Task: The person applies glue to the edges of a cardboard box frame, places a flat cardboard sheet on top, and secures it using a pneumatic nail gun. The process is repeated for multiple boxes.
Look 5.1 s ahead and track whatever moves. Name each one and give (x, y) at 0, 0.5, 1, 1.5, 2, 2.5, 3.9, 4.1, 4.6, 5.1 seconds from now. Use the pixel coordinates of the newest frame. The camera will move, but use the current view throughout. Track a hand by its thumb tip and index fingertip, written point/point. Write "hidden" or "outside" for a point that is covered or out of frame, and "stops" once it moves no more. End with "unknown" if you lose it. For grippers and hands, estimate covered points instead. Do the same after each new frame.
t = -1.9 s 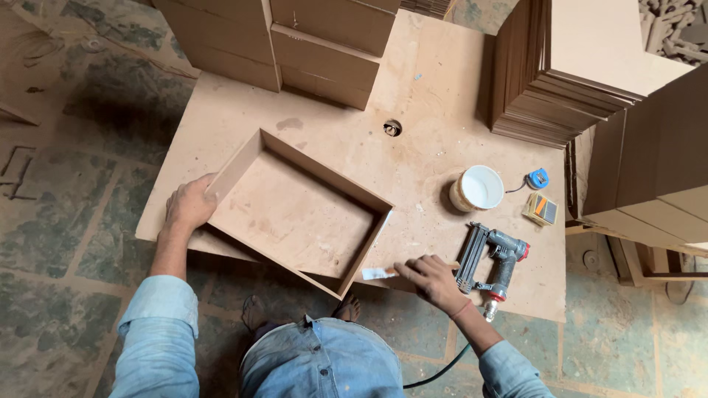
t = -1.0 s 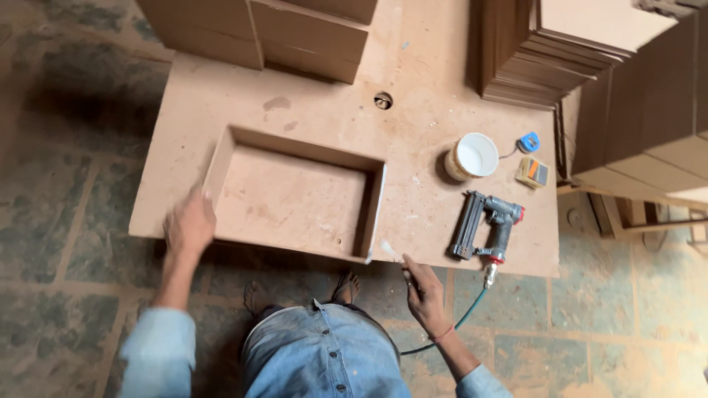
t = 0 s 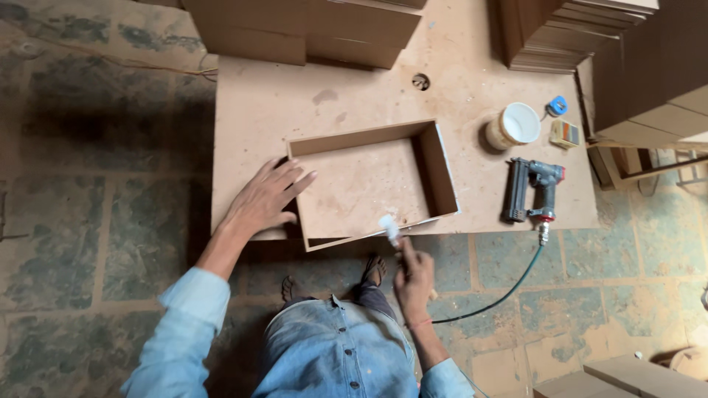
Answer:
open cardboard box frame: (372, 184) (350, 162) (345, 167) (353, 171) (340, 172) (348, 158) (359, 176) stops
wooden-handled glue brush: (404, 252) (433, 257) (378, 277) (343, 277) (434, 261) (398, 269) (403, 257) (416, 229) (371, 238) (394, 247)
left hand: (293, 222)/(314, 172) (356, 245)/(355, 223) (324, 222)/(324, 211) (278, 194)/(294, 178) (279, 204)/(299, 192) (339, 217)/(335, 209) (248, 229)/(241, 224) (247, 232)/(241, 226) (250, 233)/(243, 227) (253, 229)/(248, 218)
right hand: (395, 258)/(397, 238) (428, 265)/(433, 249) (379, 285)/(369, 263) (338, 285)/(335, 261) (430, 266)/(436, 247) (393, 279)/(390, 257) (411, 259)/(399, 239) (408, 248)/(416, 223) (373, 257)/(376, 226) (394, 260)/(384, 232)

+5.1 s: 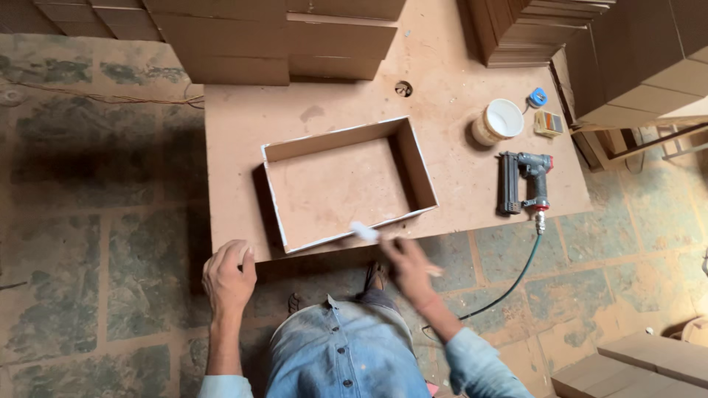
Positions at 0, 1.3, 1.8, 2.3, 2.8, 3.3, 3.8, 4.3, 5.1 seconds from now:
open cardboard box frame: (348, 184) (330, 177) (352, 172) (301, 156) stops
wooden-handled glue brush: (391, 247) (524, 96) stops
flat cardboard sheet: hidden outside outside (493, 107) (377, 150) (377, 153) (390, 145) (393, 138) (383, 147)
grey and red pneumatic nail gun: (524, 182) (524, 182) (524, 182) (524, 182) (524, 182) (524, 182) (524, 182) (524, 182) (510, 172)
left hand: (250, 248)/(244, 238) (386, 244)/(372, 231) (415, 227)/(401, 210) (440, 242)/(389, 182) (348, 236)/(311, 203) (348, 237)/(313, 205) (343, 238)/(317, 211) (340, 238)/(319, 213) (341, 243)/(321, 220)
right hand: (393, 260)/(379, 234) (516, 4)/outside outside (507, 196)/(508, 179) (410, 220)/(417, 194) (408, 220)/(414, 196) (417, 219)/(416, 198) (423, 219)/(417, 199) (511, 182)/(517, 183)

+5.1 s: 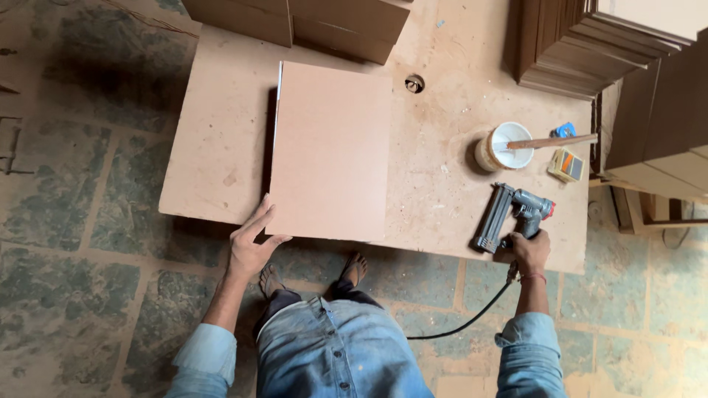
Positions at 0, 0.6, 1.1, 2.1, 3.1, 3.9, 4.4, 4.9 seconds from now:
open cardboard box frame: (275, 133) (274, 122) (275, 121) (279, 136) (274, 138) (297, 163) (317, 216) (336, 222)
flat cardboard sheet: (330, 151) (329, 142) (330, 142) (337, 143) (334, 147) (356, 152) (347, 163) (358, 167)
grey and red pneumatic nail gun: (514, 218) (406, 265) (375, 266) (315, 262) (261, 255) (312, 270) (426, 249) (455, 288)
left hand: (288, 235)/(273, 205) (291, 224)/(277, 198) (295, 226)/(282, 198) (292, 225)/(287, 200) (267, 231)/(289, 203) (312, 71)/(311, 35) (270, 200)/(255, 162) (289, 204)/(275, 176)
right hand: (512, 229)/(519, 232) (415, 275)/(419, 284) (383, 278)/(395, 288) (331, 278)/(345, 281) (281, 273)/(299, 270) (321, 280)/(330, 288) (418, 248)/(423, 259) (450, 292)/(455, 307)

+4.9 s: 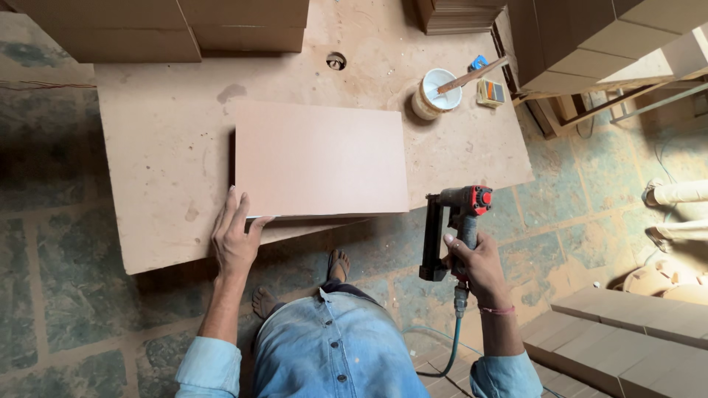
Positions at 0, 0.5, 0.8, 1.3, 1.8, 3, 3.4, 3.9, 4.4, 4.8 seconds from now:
open cardboard box frame: (321, 218) (330, 209) (329, 209) (330, 210) (313, 211) (331, 208) stops
grey and red pneumatic nail gun: (455, 228) (432, 232) (438, 223) (435, 222) (400, 226) (466, 196) (449, 176) stops
left hand: (269, 218)/(244, 196) (267, 210)/(249, 195) (268, 210)/(251, 196) (268, 212)/(252, 196) (270, 211)/(255, 197) (444, 215)/(437, 228) (442, 223)/(431, 233) (441, 226)/(428, 235) stops
right hand: (447, 236)/(454, 247) (427, 244)/(437, 249) (431, 232)/(438, 234) (431, 232)/(433, 229) (397, 241)/(408, 241) (481, 199)/(466, 193) (477, 144)/(481, 142) (472, 120)/(467, 105) (467, 113)/(465, 97) (473, 117)/(470, 110)

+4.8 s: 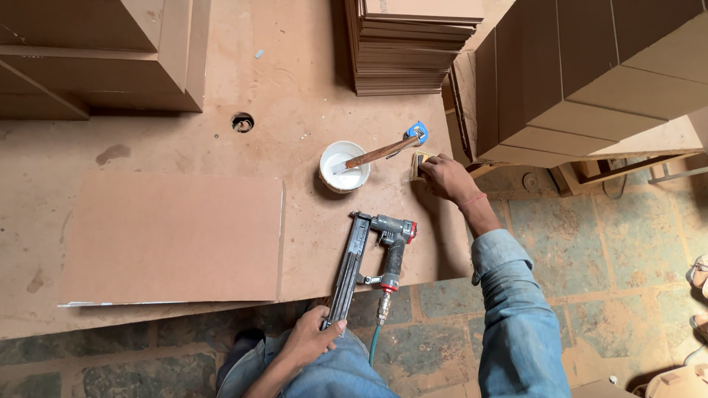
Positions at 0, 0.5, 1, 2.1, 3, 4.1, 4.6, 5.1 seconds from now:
golden strip of nails: hidden (422, 160) (417, 186) (365, 226) (359, 230) (357, 223) (357, 223) hidden
left hand: (345, 323)/(336, 324) (345, 322)/(336, 320) (347, 321)/(337, 319) (348, 318)/(333, 306) (348, 320)/(336, 311) (338, 295)/(328, 282) (341, 295)/(329, 283) (343, 282)/(329, 270)
right hand: (428, 179)/(424, 170) (427, 188)/(421, 170) (429, 196)/(427, 190) (375, 218)/(377, 216) (370, 225)/(375, 223) (377, 237)/(366, 221) (380, 237)/(366, 220) (386, 246)/(392, 197)

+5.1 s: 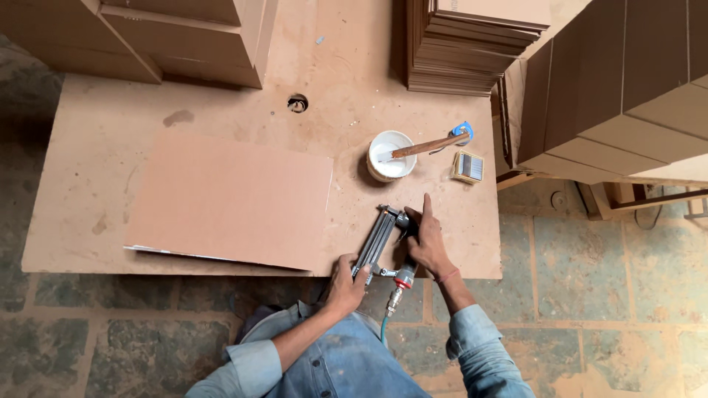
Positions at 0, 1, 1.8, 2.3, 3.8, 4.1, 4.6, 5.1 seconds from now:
open cardboard box frame: (216, 260) (216, 260) (170, 171) (174, 170) (178, 175) (178, 173) (185, 171) (192, 169)
flat cardboard sheet: (232, 199) (232, 199) (238, 189) (242, 190) (238, 189) (235, 186) (235, 186) (242, 186)
grey and red pneumatic nail gun: (393, 245) (367, 311) (255, 293) (257, 290) (183, 278) (172, 273) (147, 264) (156, 266)
left hand: (366, 267)/(353, 254) (214, 281)/(203, 264) (181, 235)/(164, 212) (184, 238)/(168, 214) (182, 237)/(172, 217) (181, 236)/(173, 217) (171, 253)/(180, 222) (176, 251)/(189, 223)
right hand: (414, 239)/(429, 192) (369, 318)/(369, 309) (241, 313)/(254, 314) (243, 312)/(256, 304) (170, 305)/(187, 296) (160, 299)/(176, 290) (135, 292)/(150, 279) (143, 293)/(157, 282)

